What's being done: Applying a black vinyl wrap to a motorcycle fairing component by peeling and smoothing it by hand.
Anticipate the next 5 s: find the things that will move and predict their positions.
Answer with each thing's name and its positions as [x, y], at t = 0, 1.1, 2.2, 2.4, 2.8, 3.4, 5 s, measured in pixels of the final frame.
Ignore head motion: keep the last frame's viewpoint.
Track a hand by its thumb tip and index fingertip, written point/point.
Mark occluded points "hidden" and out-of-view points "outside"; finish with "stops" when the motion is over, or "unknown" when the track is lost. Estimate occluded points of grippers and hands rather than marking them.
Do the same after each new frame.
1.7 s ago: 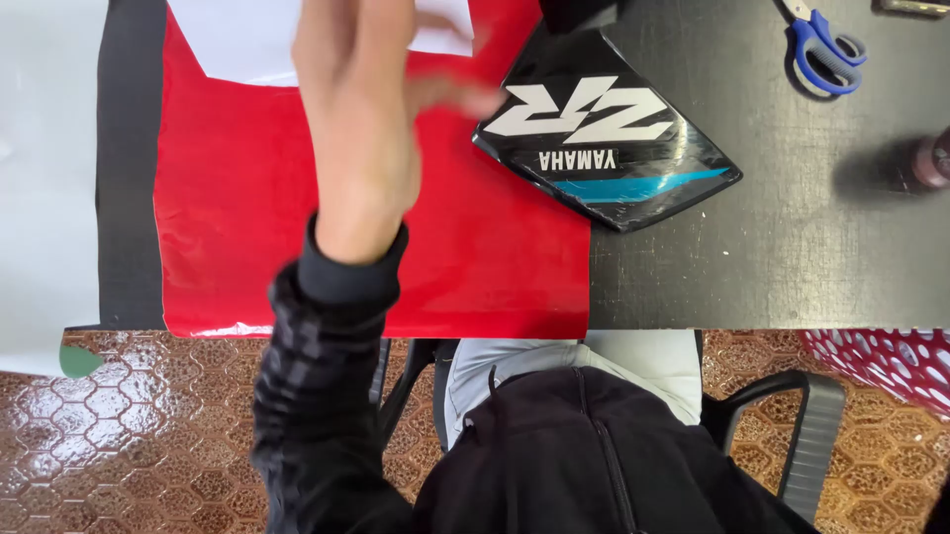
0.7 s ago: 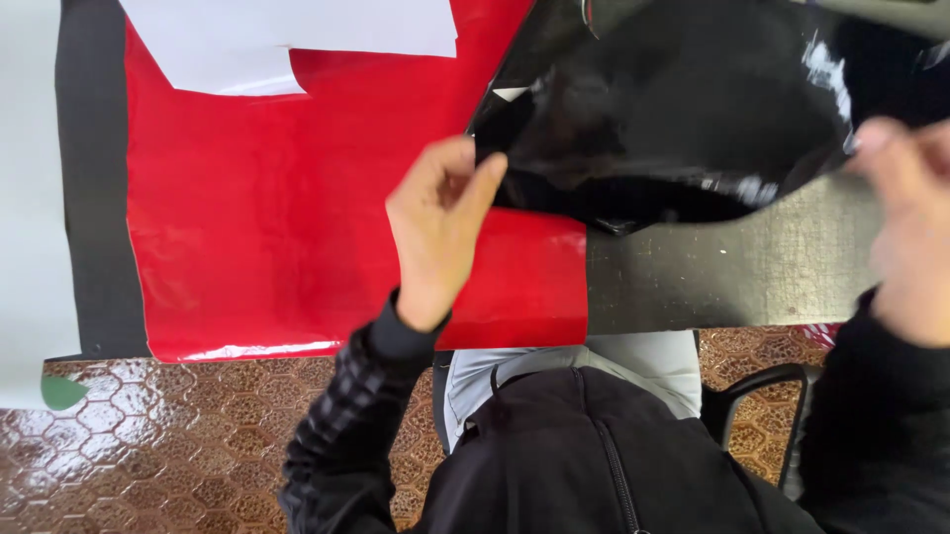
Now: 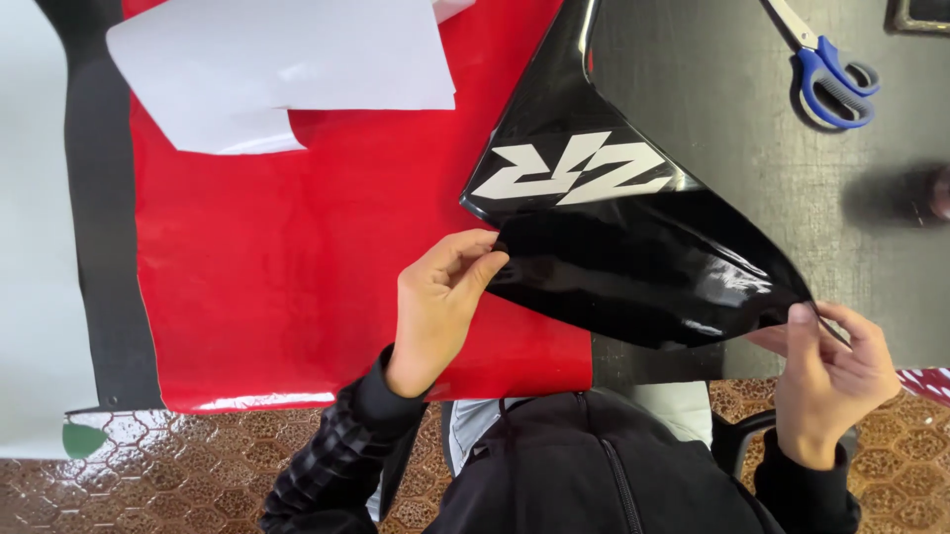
glossy black vinyl sheet: [653, 270] [637, 268] [624, 216] [622, 213] [621, 210] [621, 208] [652, 242]
left hand: [500, 260]/[498, 238] [480, 237]/[473, 224] [482, 180]/[479, 178] [482, 179]/[481, 178] [482, 177]/[482, 176] [481, 176]/[478, 176] [473, 168]/[476, 175]
right hand: [804, 305]/[816, 306] [783, 281]/[793, 258] [767, 251]/[761, 251] [764, 250]/[758, 254] [764, 247]/[759, 253] [756, 245]/[751, 253] [846, 271]/[838, 261]

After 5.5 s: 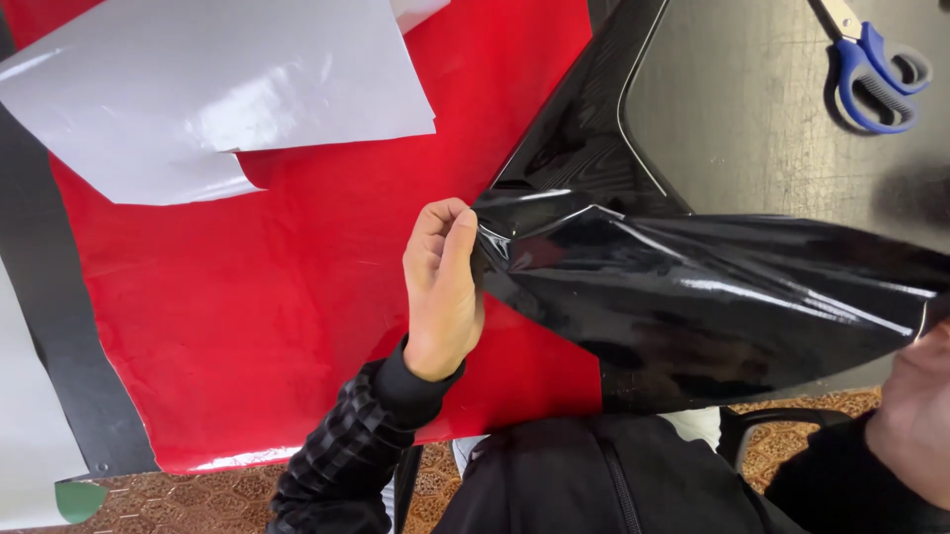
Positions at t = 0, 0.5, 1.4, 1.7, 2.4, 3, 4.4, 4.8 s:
glossy black vinyl sheet: [698, 297] [723, 244] [712, 300] [722, 323] [685, 315] [727, 276] [766, 298] [712, 271]
black Yamaha motorcycle fairing: [583, 166] [590, 162] [625, 221] [640, 232] [640, 260] [643, 416] stops
left hand: [466, 216]/[472, 222] [478, 204]/[487, 217] [554, 228]/[526, 204] [554, 237]/[529, 212] [535, 238]/[528, 220] [568, 420]/[555, 424] [464, 228]/[559, 159] [450, 170]/[435, 154]

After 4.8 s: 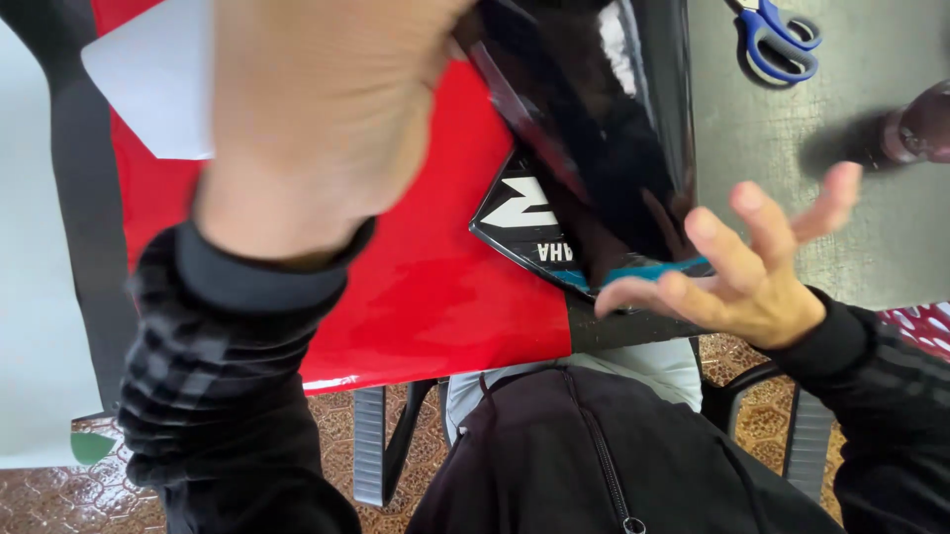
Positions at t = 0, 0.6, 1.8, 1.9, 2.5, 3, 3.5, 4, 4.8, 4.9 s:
glossy black vinyl sheet: [601, 126] [467, 162] [644, 313] [640, 303] [625, 262] [629, 238] [626, 243] [630, 236] [625, 247] [625, 244]
black Yamaha motorcycle fairing: [542, 208] [609, 233] [577, 188] [577, 188] [577, 188] [577, 188] [577, 188] [577, 188] [574, 175] [574, 171]
left hand: [391, 31]/[387, 39] [295, 71]/[241, 71] [472, 319]/[486, 311] [483, 296]/[486, 285] [497, 225]/[489, 205] [488, 200]/[485, 208] [485, 212]/[486, 220] [490, 207]/[491, 217] stops
right hand: [595, 312]/[667, 275] [642, 212]/[556, 67] [769, 340]/[774, 323] [762, 313]/[766, 300] [705, 221]/[698, 233] [704, 212]/[701, 225] [702, 223]/[699, 233] [706, 213]/[704, 224] [713, 227]/[714, 234] [714, 224]/[714, 231]

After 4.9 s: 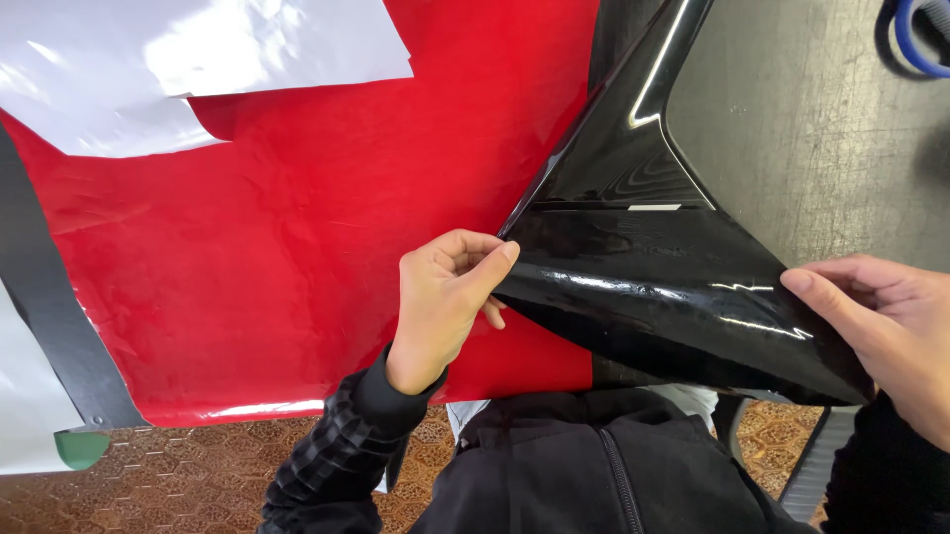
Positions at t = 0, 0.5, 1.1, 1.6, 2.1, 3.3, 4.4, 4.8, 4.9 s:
glossy black vinyl sheet: [675, 300] [675, 287] [672, 283] [672, 281] [671, 281] [674, 283] [705, 303] stops
left hand: [512, 246]/[511, 258] [511, 236]/[510, 247] [512, 232]/[511, 244] [513, 234]/[511, 244] [512, 233]/[511, 243] [518, 230]/[508, 248] [530, 231]/[500, 232] [612, 368]/[565, 247] [648, 374]/[624, 285]
right hand: [788, 273]/[784, 276] [782, 260]/[780, 265] [775, 255]/[771, 260] [774, 254]/[769, 262] [773, 255]/[767, 263] [768, 256]/[763, 268] [742, 260]/[764, 226] stops

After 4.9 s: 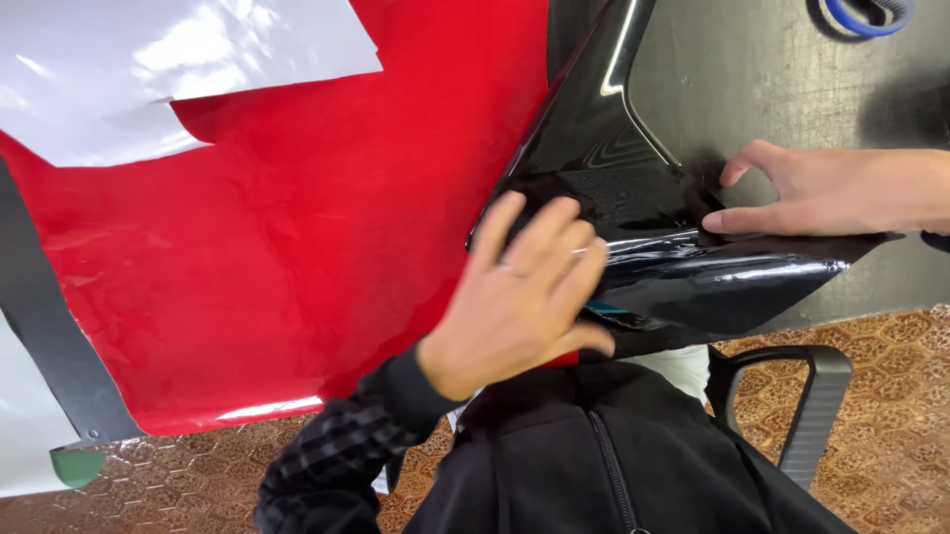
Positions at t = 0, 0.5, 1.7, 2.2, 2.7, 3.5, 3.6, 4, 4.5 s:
glossy black vinyl sheet: [671, 261] [669, 269] [644, 274] [644, 277] stops
black Yamaha motorcycle fairing: [589, 153] [592, 156] [614, 172] [611, 168] stops
left hand: [619, 329]/[588, 244] [561, 263]/[570, 286] [574, 275]/[576, 286] [568, 273]/[594, 261] [563, 280]/[595, 241] stops
right hand: [699, 218]/[730, 192] [717, 199]/[762, 153] [655, 247]/[758, 235] [683, 214]/[689, 213] [685, 223]/[698, 220] [680, 240]/[705, 214] [667, 243]/[701, 187] [661, 229]/[672, 223] [633, 227]/[691, 213]

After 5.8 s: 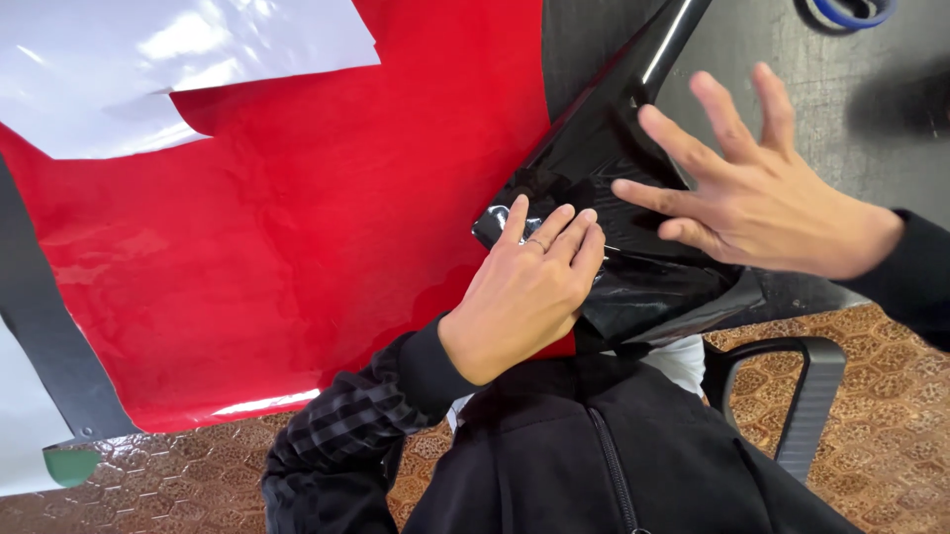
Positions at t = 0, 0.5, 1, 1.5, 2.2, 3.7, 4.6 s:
glossy black vinyl sheet: [646, 270] [642, 272] [642, 272] [635, 278] [629, 277] stops
black Yamaha motorcycle fairing: [604, 159] [604, 161] [604, 161] [601, 163] [597, 164] [587, 146] [589, 146]
left hand: [567, 270]/[595, 227] [565, 269]/[592, 233] [575, 258]/[588, 235] [566, 262]/[578, 255] [560, 265]/[577, 256] [504, 198]/[502, 215] [498, 197]/[504, 201]
right hand: [665, 239]/[612, 179] [589, 215]/[529, 177] [560, 200]/[538, 174] [554, 219]/[505, 191] [557, 211]/[514, 193] [567, 210]/[551, 191] [563, 211]/[520, 187]

